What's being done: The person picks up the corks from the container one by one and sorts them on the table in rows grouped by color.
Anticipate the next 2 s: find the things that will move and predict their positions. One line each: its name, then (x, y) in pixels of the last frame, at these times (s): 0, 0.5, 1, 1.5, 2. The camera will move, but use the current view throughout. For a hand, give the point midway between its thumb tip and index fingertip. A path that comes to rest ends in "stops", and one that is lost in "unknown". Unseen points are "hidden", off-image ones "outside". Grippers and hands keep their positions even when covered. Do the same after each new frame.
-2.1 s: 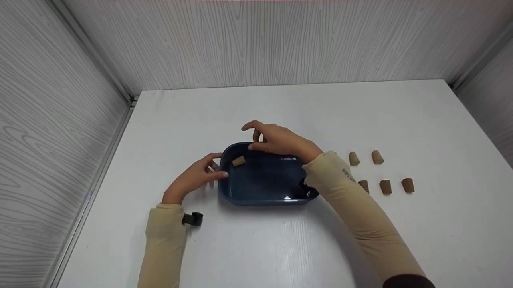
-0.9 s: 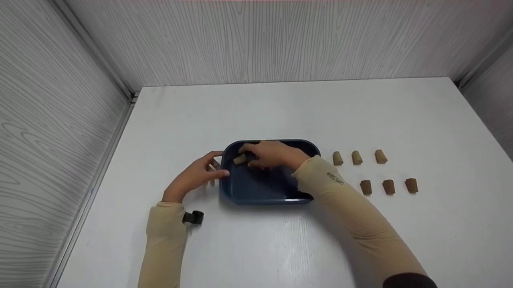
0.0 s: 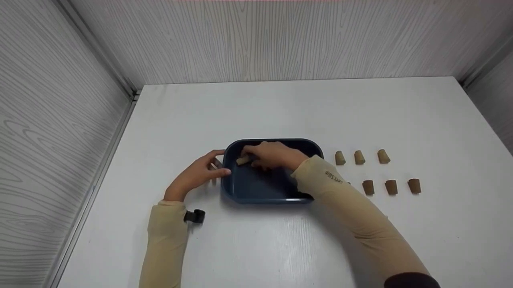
light tan cork: (243, 160) (243, 163) (246, 163) (245, 158) (255, 144)
right hand: (243, 158) (244, 160) (242, 159) (242, 156) (252, 142)

